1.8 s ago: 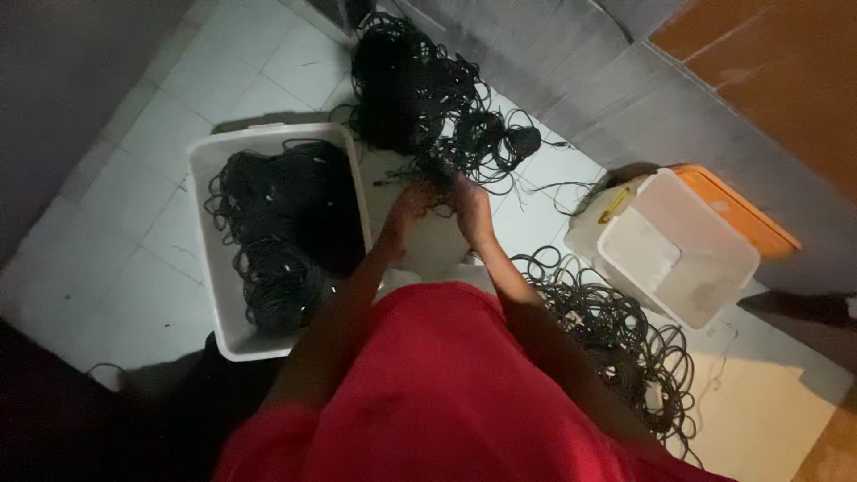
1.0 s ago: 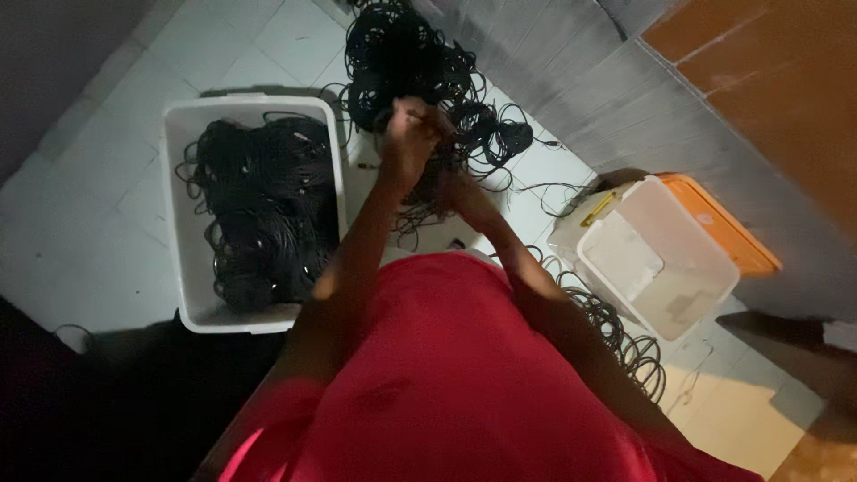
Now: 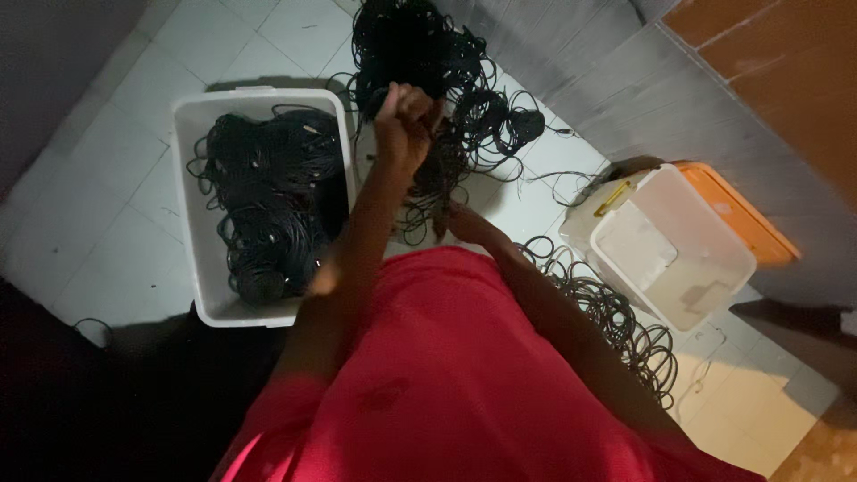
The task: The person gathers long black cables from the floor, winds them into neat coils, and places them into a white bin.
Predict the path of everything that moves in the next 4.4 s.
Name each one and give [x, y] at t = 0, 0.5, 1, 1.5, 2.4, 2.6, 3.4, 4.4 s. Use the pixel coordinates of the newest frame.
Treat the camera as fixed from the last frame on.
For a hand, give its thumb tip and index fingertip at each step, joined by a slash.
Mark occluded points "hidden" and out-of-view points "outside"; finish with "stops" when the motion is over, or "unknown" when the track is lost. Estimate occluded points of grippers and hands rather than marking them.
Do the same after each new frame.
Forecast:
long black cable: [435, 191] [434, 170] [432, 188] [444, 162] [440, 186] [445, 189] [485, 202] [456, 165]
left hand: [395, 84]/[406, 105] [415, 124]/[400, 104] [418, 134]/[413, 131] [447, 198]/[449, 196] [451, 189]/[442, 175] [458, 192]/[447, 179] [505, 192]/[494, 183] [474, 180]/[470, 176]
right hand: [429, 216]/[430, 218] [436, 180]/[436, 166] [428, 213]/[420, 208] [444, 152]/[438, 136] [443, 193]/[440, 202] [447, 193]/[434, 206] [490, 214]/[480, 189] [444, 180]/[439, 161]

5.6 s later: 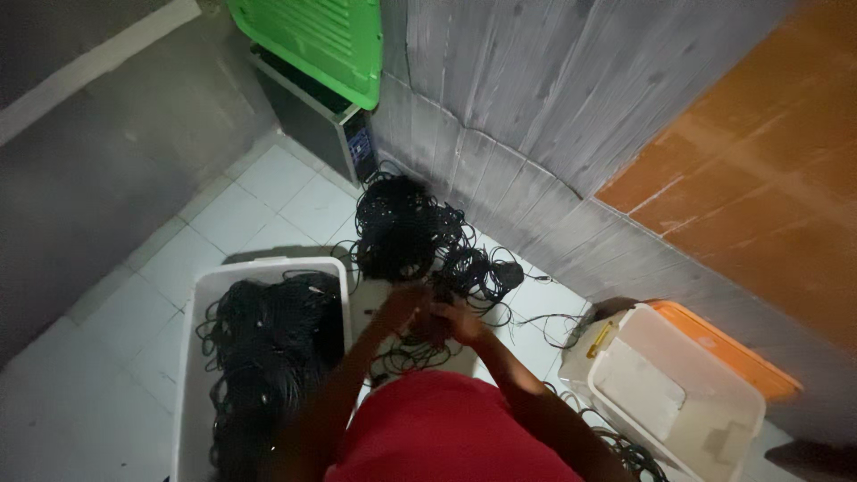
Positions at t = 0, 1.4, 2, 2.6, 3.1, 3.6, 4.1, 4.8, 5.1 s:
long black cable: [433, 311] [444, 306] [443, 293] [438, 306] [455, 279] [437, 331] [464, 275] [440, 330] [438, 329]
left hand: [433, 304]/[433, 301] [431, 297]/[430, 301] [438, 332]/[438, 324] [425, 301]/[428, 294] [440, 346]/[441, 339] [436, 296]/[440, 286] [432, 335]/[432, 326] [439, 304]/[438, 297] [428, 277]/[430, 279]
right hand: [432, 307]/[428, 316] [446, 314]/[433, 314] [432, 319]/[441, 298] [436, 313]/[431, 307] [454, 264]/[444, 270] [443, 311]/[428, 306] [443, 266]/[443, 269] [444, 305]/[435, 302] [446, 326]/[421, 325]

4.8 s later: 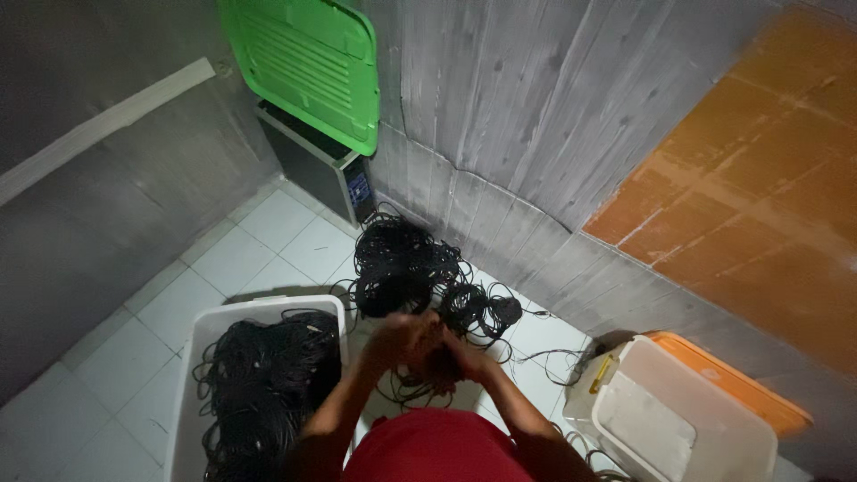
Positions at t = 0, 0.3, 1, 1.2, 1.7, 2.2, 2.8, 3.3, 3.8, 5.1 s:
long black cable: [439, 360] [438, 359] [458, 306] [456, 305] [469, 313] [455, 354] [469, 317] [464, 330] [489, 303] [464, 318]
left hand: [437, 333]/[436, 326] [427, 307]/[428, 309] [438, 337]/[443, 331] [441, 339]/[444, 328] [430, 354]/[421, 357] [406, 314]/[406, 315] [406, 356]/[405, 355] [430, 337]/[434, 327] [443, 373]/[444, 359] [439, 347]/[434, 348]
right hand: [444, 335]/[435, 333] [445, 355]/[421, 355] [431, 312]/[423, 302] [422, 305]/[423, 285] [450, 337]/[460, 338] [461, 379]/[464, 388] [468, 338]/[465, 325] [467, 335]/[448, 334] [466, 294]/[462, 287] [456, 338]/[448, 322]

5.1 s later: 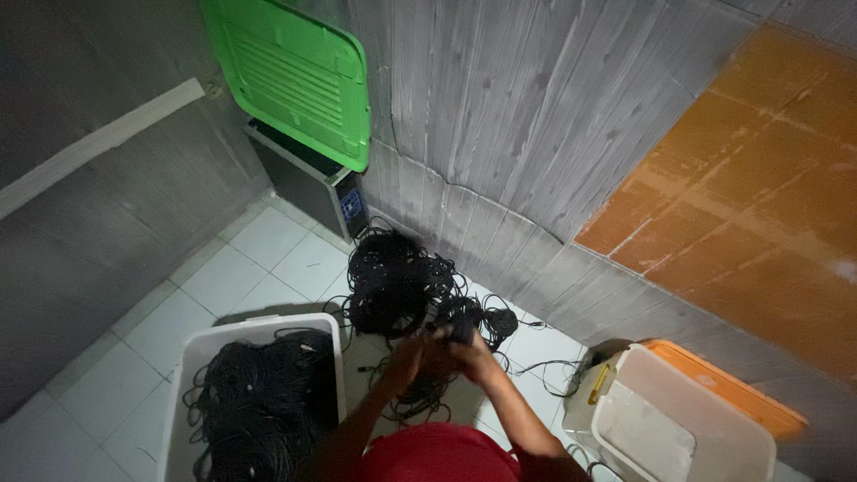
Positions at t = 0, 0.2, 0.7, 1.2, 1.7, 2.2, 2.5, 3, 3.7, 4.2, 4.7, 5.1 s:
long black cable: [459, 329] [476, 314] [450, 367] [442, 368] [468, 310] [441, 382] [436, 369] [463, 318] [466, 313] [465, 386] [476, 359] [459, 344]
left hand: [435, 359]/[430, 359] [442, 381]/[435, 381] [447, 356]/[436, 359] [430, 328]/[428, 336] [443, 388]/[436, 387] [445, 350]/[438, 346] [436, 325]/[436, 328] [442, 354]/[440, 359] [429, 360]/[429, 356] [394, 328]/[403, 329] [396, 368]/[396, 351] [432, 363]/[437, 341]
right hand: [452, 349]/[444, 333] [449, 319]/[444, 311] [443, 341]/[435, 355] [457, 365]/[424, 352] [434, 323]/[439, 312] [439, 357]/[427, 365] [436, 363]/[426, 362] [467, 333]/[436, 320] [434, 327]/[444, 326] [448, 387]/[453, 408] [493, 366]/[463, 368] [475, 352]/[442, 342]

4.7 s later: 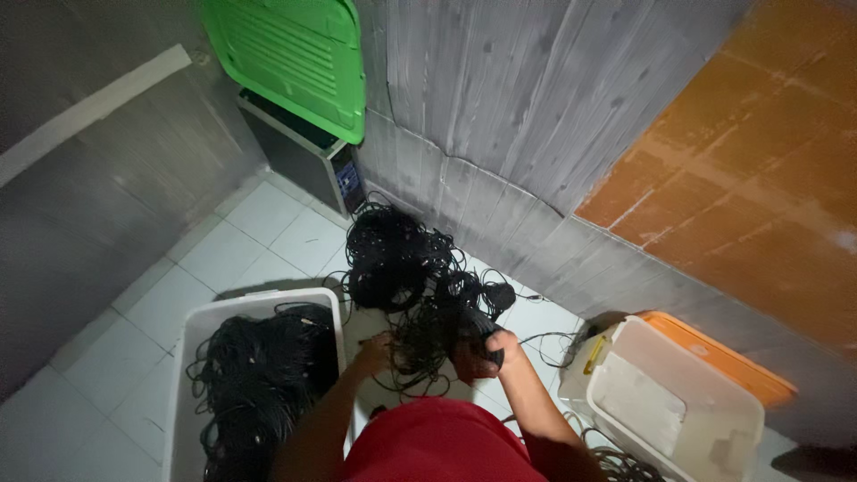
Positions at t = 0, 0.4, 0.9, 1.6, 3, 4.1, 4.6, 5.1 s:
long black cable: [477, 336] [460, 322] [469, 291] [447, 355] [454, 304] [461, 362] [452, 354] [442, 363]
left hand: [397, 346]/[397, 329] [433, 340]/[437, 318] [436, 358]/[434, 349] [448, 353]/[435, 343] [422, 367]/[418, 370] [450, 319]/[449, 318] [430, 328]/[464, 332] [426, 329]/[460, 348]
right hand: [495, 343]/[465, 345] [476, 329]/[443, 320] [436, 308]/[440, 292] [444, 331]/[432, 353] [425, 316]/[423, 308] [474, 359]/[447, 365] [460, 352]/[439, 350] [444, 370]/[429, 358]

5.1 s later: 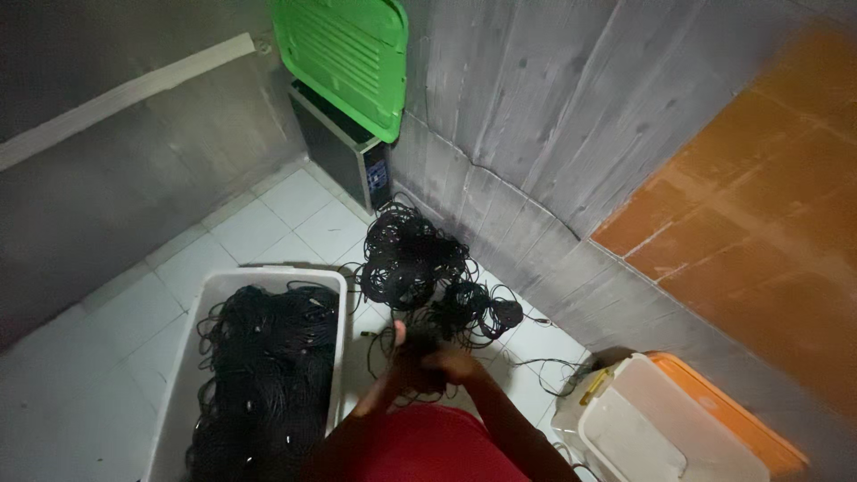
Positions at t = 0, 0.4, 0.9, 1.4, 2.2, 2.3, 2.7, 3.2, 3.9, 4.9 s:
long black cable: [422, 355] [423, 344] [424, 324] [437, 320] [449, 300] [449, 304] [429, 353] [424, 345] [450, 289] [423, 327]
left hand: [411, 319]/[442, 343] [398, 310]/[426, 317] [436, 337]/[432, 308] [437, 341]/[438, 325] [434, 365]/[435, 361] [431, 359]/[434, 355] [424, 328]/[423, 320] [425, 289]/[424, 301] [428, 362]/[430, 361] [428, 305]/[425, 308]
right hand: [423, 361]/[411, 349] [431, 352]/[422, 330] [420, 343]/[414, 332] [427, 327]/[424, 320] [429, 316]/[439, 315] [425, 327]/[436, 320] [438, 331]/[425, 326] [430, 366]/[418, 346] [425, 302]/[432, 298] [427, 349]/[425, 322]

